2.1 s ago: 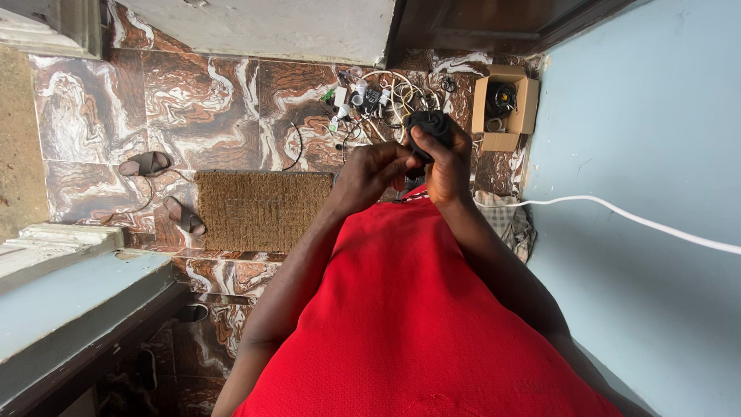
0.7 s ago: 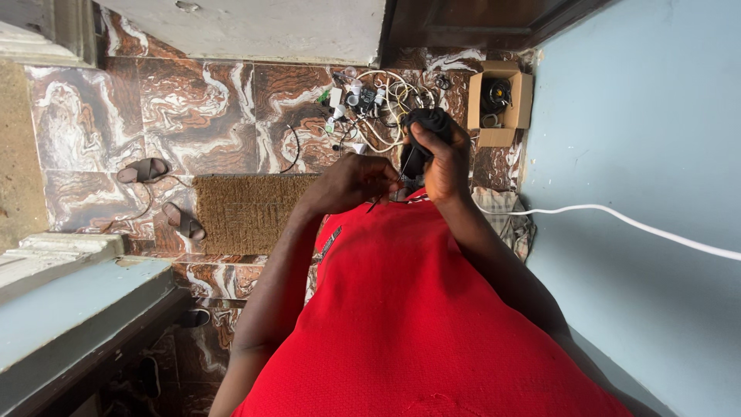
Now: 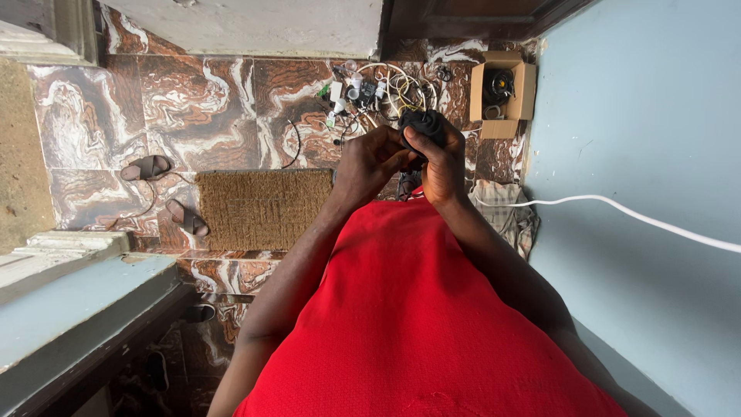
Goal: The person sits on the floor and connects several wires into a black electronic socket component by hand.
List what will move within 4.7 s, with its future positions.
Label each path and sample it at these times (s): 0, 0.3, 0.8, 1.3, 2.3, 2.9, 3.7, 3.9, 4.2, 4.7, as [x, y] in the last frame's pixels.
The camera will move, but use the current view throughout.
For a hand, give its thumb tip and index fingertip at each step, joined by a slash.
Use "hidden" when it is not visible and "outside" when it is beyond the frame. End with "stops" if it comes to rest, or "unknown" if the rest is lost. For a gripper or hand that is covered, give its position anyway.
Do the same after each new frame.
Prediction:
black cloth: [424, 127] [421, 128] [421, 129] [429, 129] [423, 123] [427, 123] [448, 118] [438, 125] [432, 122] [433, 120]
thin black cable: [408, 153] [405, 155] [400, 158] [395, 161] [400, 151] [407, 151] [417, 150] [407, 161] [408, 154] [408, 144]
left hand: [409, 153]/[404, 145] [406, 149]/[401, 143] [404, 154]/[400, 147] [386, 164]/[382, 167] [396, 156]/[400, 161] [406, 146]/[411, 150] [408, 155]/[417, 154] [398, 160]/[404, 163] [410, 146]/[412, 151] [400, 148]/[407, 150]
right hand: [412, 132]/[414, 124] [408, 133]/[412, 125] [409, 134]/[413, 126] [416, 130]/[418, 120] [411, 124]/[414, 116] [416, 125]/[420, 120] [437, 118]/[440, 111] [426, 125]/[429, 116] stops

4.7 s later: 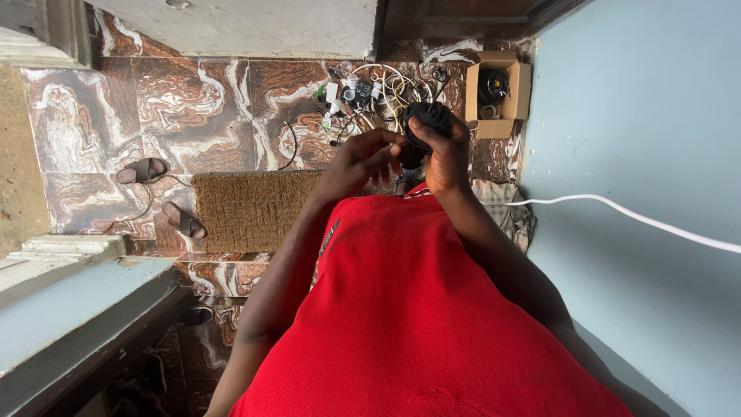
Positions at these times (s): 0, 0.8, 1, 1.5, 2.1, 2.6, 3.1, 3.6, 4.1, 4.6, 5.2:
black cloth: [428, 120] [424, 122] [433, 115] [418, 123] [429, 115] [419, 118] [418, 121] [442, 129] [401, 153] [444, 140] [464, 136]
thin black cable: [404, 144] [410, 145] [412, 145] [410, 149] [407, 154] [401, 137] [385, 134] [392, 132] [377, 156] [393, 138] [398, 146]
left hand: [396, 148]/[403, 150] [406, 144]/[408, 149] [405, 150]/[415, 148] [402, 141]/[408, 144] [389, 164]/[405, 160] [399, 140]/[400, 148] [367, 132]/[375, 134] [364, 152]/[367, 154] [371, 161]/[368, 168] [345, 153]/[346, 155] [341, 150]/[338, 154]
right hand: [416, 123]/[419, 115] [412, 126]/[416, 119] [422, 118]/[425, 110] [408, 126]/[411, 119] [434, 100]/[428, 94] [404, 122]/[409, 111] [414, 120]/[411, 98] [436, 113]/[440, 111] [385, 143]/[387, 141] [449, 112]/[450, 123] [475, 111]/[488, 105]

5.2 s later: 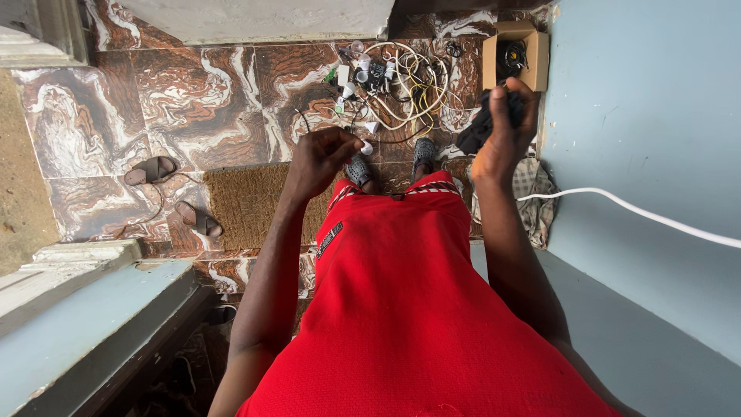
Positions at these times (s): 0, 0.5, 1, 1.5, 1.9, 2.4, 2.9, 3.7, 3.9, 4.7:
black cloth: [486, 120] [461, 130] [448, 126] [438, 137] [438, 132] [470, 112] [427, 133] [414, 140] [430, 135] [464, 119]
thin black cable: [417, 136] [405, 126] [398, 127] [403, 122] [394, 128] [389, 101] [393, 128] [395, 130] [392, 128] [401, 95]
left hand: [358, 144]/[355, 148] [378, 132]/[375, 133] [375, 140]/[372, 138] [380, 137]/[378, 135] [372, 135]/[371, 134] [341, 125]/[339, 128] [379, 136]/[379, 132] [389, 136]/[390, 134] [377, 135]/[378, 133] [322, 132]/[335, 133]
right hand: [498, 93]/[510, 86] [435, 124]/[447, 113] [423, 118]/[426, 119] [419, 125]/[422, 111] [413, 124]/[415, 123] [450, 103]/[457, 92] [404, 124]/[402, 121] [393, 141]/[391, 125] [406, 125]/[405, 124] [474, 81]/[460, 99]

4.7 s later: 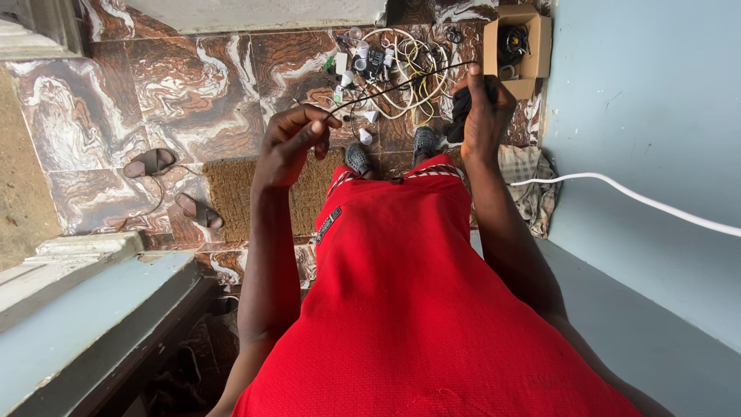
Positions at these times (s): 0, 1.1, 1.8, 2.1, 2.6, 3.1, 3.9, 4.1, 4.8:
black cloth: [465, 108] [402, 134] [432, 110] [413, 127] [394, 151] [418, 138] [422, 131] [425, 132] [419, 137]
thin black cable: [399, 85] [382, 124] [394, 105] [373, 116] [364, 125] [383, 139] [386, 146] [393, 145] [394, 142]
left hand: [320, 123]/[333, 125] [375, 126]/[403, 130] [364, 132]/[378, 152] [369, 118]/[385, 128] [370, 106]/[382, 93] [386, 128]/[394, 126] [386, 138]/[396, 134] [387, 149]/[395, 135] [388, 145]/[393, 134]
right hand: [475, 68]/[461, 87] [383, 128]/[380, 121] [421, 90]/[420, 87] [392, 117]/[397, 115] [376, 154]/[371, 142] [394, 140]/[395, 127] [396, 139]/[401, 126] stops

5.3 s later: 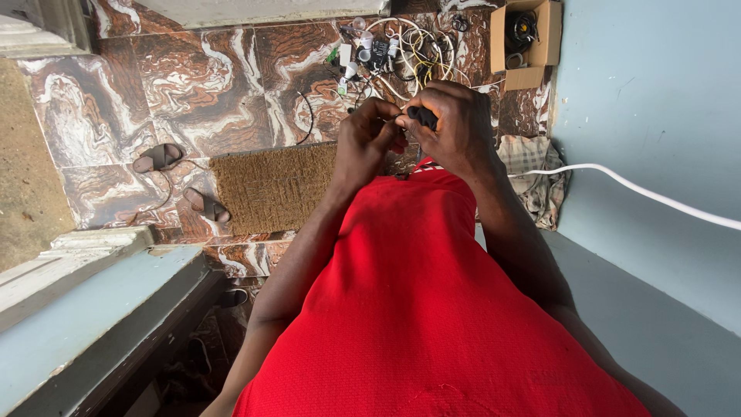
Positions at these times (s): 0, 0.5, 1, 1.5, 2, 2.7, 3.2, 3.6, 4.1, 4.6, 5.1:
black cloth: [423, 116] [436, 115] [430, 124] [440, 117] [442, 117] [401, 150] [424, 129] [438, 123] [451, 115] [412, 146] [414, 151]
thin black cable: [399, 119] [395, 121] [390, 137] [392, 128] [383, 107] [374, 103] [400, 112] [405, 128] [404, 125] [368, 80] [389, 101]
left hand: [395, 121]/[395, 115] [379, 119]/[389, 114] [377, 131]/[388, 136] [390, 114]/[403, 138] [357, 95]/[369, 110] [368, 94]/[372, 82] [395, 121]/[404, 107] [391, 136]/[410, 133] [390, 128]/[413, 127] [356, 90]/[372, 60] [385, 108]/[394, 80]
right hand: [397, 122]/[415, 113] [405, 122]/[414, 118] [400, 135]/[408, 128] [411, 125]/[413, 115] [411, 123]/[413, 115] [380, 148]/[383, 134] [407, 132]/[410, 120] [418, 129]/[409, 116] [423, 115]/[426, 110] [391, 141]/[384, 129] [393, 146]/[393, 134]

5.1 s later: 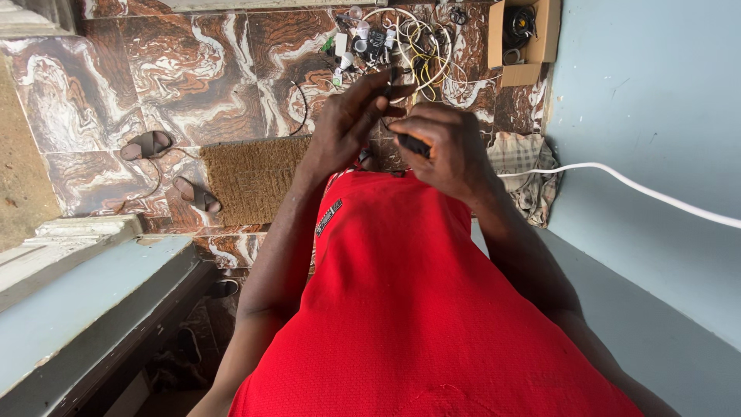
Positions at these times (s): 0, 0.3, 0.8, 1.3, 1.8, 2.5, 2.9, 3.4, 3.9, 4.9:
black cloth: [413, 145] [434, 119] [452, 108] [441, 110] [392, 149] [446, 113] [463, 108] [412, 127] [400, 147] [460, 107]
thin black cable: [388, 93] [412, 101] [412, 122] [400, 112] [366, 70] [411, 123] [410, 129] [372, 79] [381, 70] [402, 135]
left hand: [384, 100]/[394, 71] [402, 117]/[416, 97] [398, 130]/[419, 118] [384, 116]/[407, 102] [359, 77]/[372, 45] [401, 127]/[420, 119] [394, 134]/[421, 124] [358, 84]/[380, 57] [375, 82]/[387, 52] [390, 135]/[416, 128]
right hand: [391, 139]/[392, 127] [415, 125]/[418, 111] [420, 115]/[420, 105] [414, 104]/[411, 97] [375, 147]/[366, 133] [417, 121]/[418, 110] [429, 108]/[427, 99] [391, 123]/[386, 114] [387, 147]/[385, 135] [427, 109]/[423, 100]

